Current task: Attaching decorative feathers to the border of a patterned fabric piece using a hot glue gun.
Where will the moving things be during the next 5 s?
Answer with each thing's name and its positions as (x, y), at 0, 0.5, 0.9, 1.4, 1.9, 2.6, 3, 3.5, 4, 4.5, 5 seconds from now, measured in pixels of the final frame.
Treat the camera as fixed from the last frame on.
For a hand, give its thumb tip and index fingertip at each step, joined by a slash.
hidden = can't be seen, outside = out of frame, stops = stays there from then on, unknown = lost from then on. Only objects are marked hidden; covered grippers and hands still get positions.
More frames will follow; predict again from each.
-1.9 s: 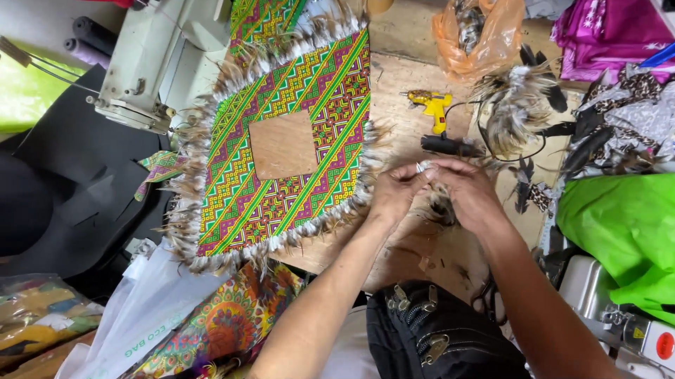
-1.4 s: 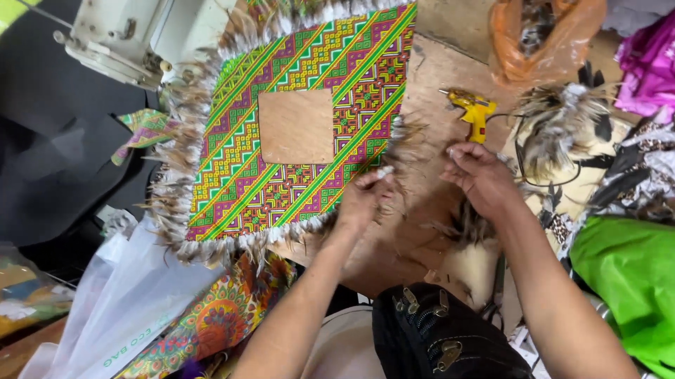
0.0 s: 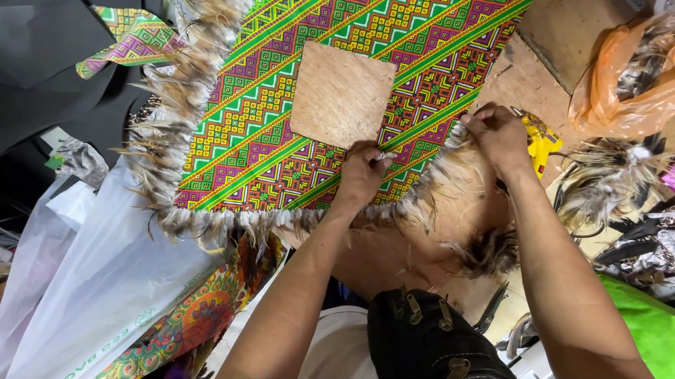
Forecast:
yellow hot glue gun: (540, 140) (540, 140) (537, 140) (541, 140) (577, 125) (530, 95) (526, 94) (520, 104) (532, 97) (531, 87) (545, 100)
right hand: (463, 116)/(472, 117) (463, 122)/(467, 124) (562, 134)/(566, 145) (523, 159)/(528, 163) (558, 140)/(573, 125) (525, 100)/(530, 92) (522, 99)/(529, 94) (515, 110)/(519, 108) (529, 100)/(537, 90) (527, 89)/(533, 82) (550, 99)/(547, 113)

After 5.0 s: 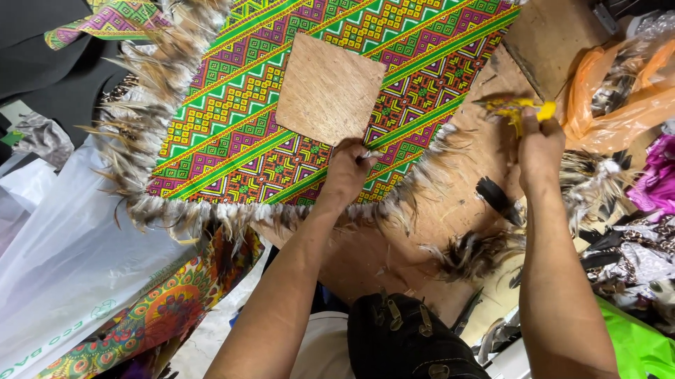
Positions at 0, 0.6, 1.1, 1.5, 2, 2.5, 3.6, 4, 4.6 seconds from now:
yellow hot glue gun: (524, 108) (530, 137) stops
small bunch of white-brown feathers: (371, 155) (370, 155) (370, 154) (372, 155) (373, 157) (372, 156) (416, 142) (413, 135) (395, 140)
single white-brown feather: hidden hidden hidden hidden hidden hidden (436, 157) (434, 143) (451, 128)
left hand: (375, 160)/(370, 155) (375, 158)/(368, 156) (375, 159)/(368, 156) (375, 160)/(370, 157) (377, 161)/(370, 158) (377, 160)/(370, 157) (424, 146)/(421, 147) (426, 134)/(417, 138) (402, 145)/(395, 142)
right hand: (529, 108)/(526, 122) (492, 150)/(492, 144) (468, 143)/(470, 141) (485, 107)/(486, 103) (454, 120)/(458, 118) (466, 112)/(467, 119) (451, 137)/(439, 146) (439, 145)/(438, 144) (454, 127)/(452, 125)

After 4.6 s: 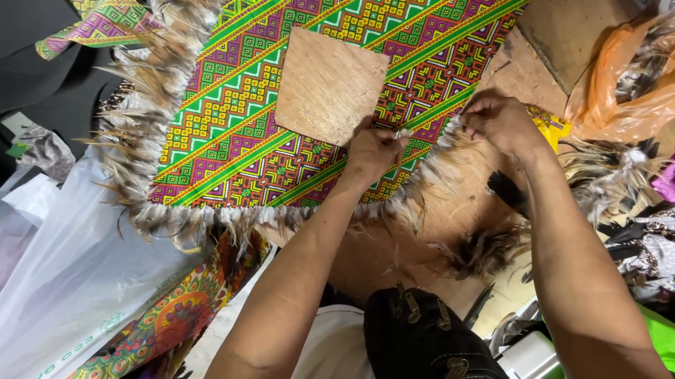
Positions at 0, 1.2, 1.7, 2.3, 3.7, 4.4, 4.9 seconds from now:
single white-brown feather: hidden hidden (416, 141) (414, 141) (462, 113) (463, 118) hidden
left hand: (408, 140)/(401, 136) (409, 146)/(405, 139) (415, 141)/(409, 134) (413, 137)/(410, 134) (409, 140)/(407, 139) (410, 141)/(406, 133) (412, 138)/(414, 123)
right hand: (464, 121)/(462, 119) (404, 143)/(407, 136) (414, 150)/(423, 128) (409, 151)/(419, 125) (461, 111)/(460, 110) (399, 137)/(403, 130) (419, 138)/(415, 128)

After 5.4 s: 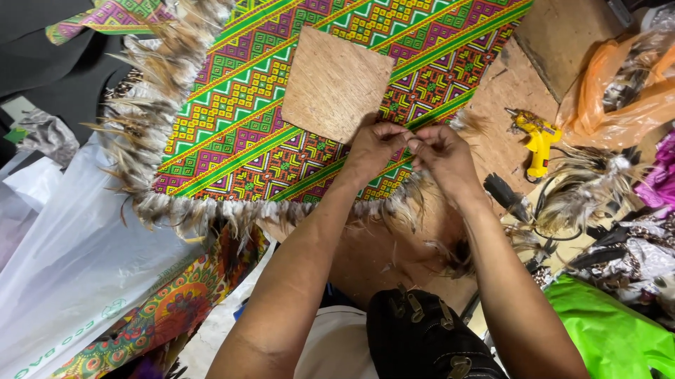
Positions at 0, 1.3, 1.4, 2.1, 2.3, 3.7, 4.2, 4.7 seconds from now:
patterned fabric with feather border: (337, 86) (337, 86) (337, 86) (337, 86) (337, 86) (344, 79) (342, 92) (352, 94)
small bunch of white-brown feathers: (412, 141) (460, 117) (459, 117) hidden hidden hidden hidden hidden
left hand: (409, 130)/(410, 127) (411, 132)/(411, 130) (412, 132)/(411, 130) (406, 129)/(402, 128) (356, 137)/(359, 135) (361, 141)/(351, 129) (347, 159)/(344, 137) (469, 240)/(477, 228)
right hand: (410, 142)/(418, 136) (461, 109)/(464, 112) (462, 109)/(464, 112) (471, 218)/(470, 224) (431, 296)/(437, 295) (415, 250)/(426, 240) (498, 303)/(507, 290) (481, 250)/(483, 242)

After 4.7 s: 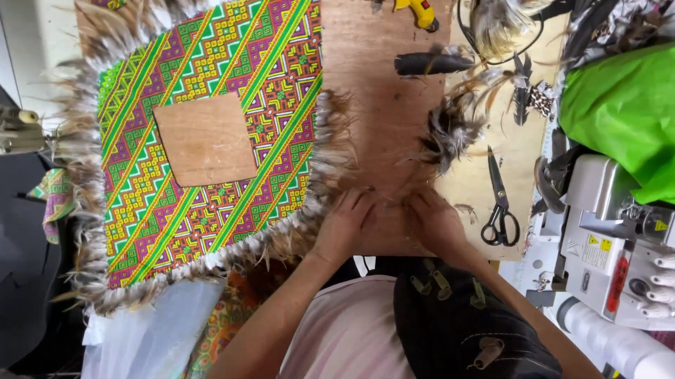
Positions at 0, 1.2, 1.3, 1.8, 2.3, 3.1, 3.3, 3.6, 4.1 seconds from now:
tuft of brown feathers: hidden (494, 147) (496, 152) (491, 175) (485, 164) (481, 114) (484, 118) (481, 121) (502, 98)
left hand: (375, 211)/(376, 196) (395, 205)/(395, 197) (395, 197)/(396, 191) (465, 165)/(460, 165) (466, 164)/(463, 167) (460, 113)/(457, 115) (460, 123)/(457, 123) (462, 130)/(459, 129) (398, 141)/(400, 141)
right hand: (409, 211)/(409, 202) (491, 144)/(491, 145) (497, 144)/(497, 146) (506, 168)/(504, 175) (506, 148)/(503, 156) (513, 102)/(511, 108) (514, 103)/(513, 109) (507, 110)/(504, 117) (514, 102)/(510, 78)

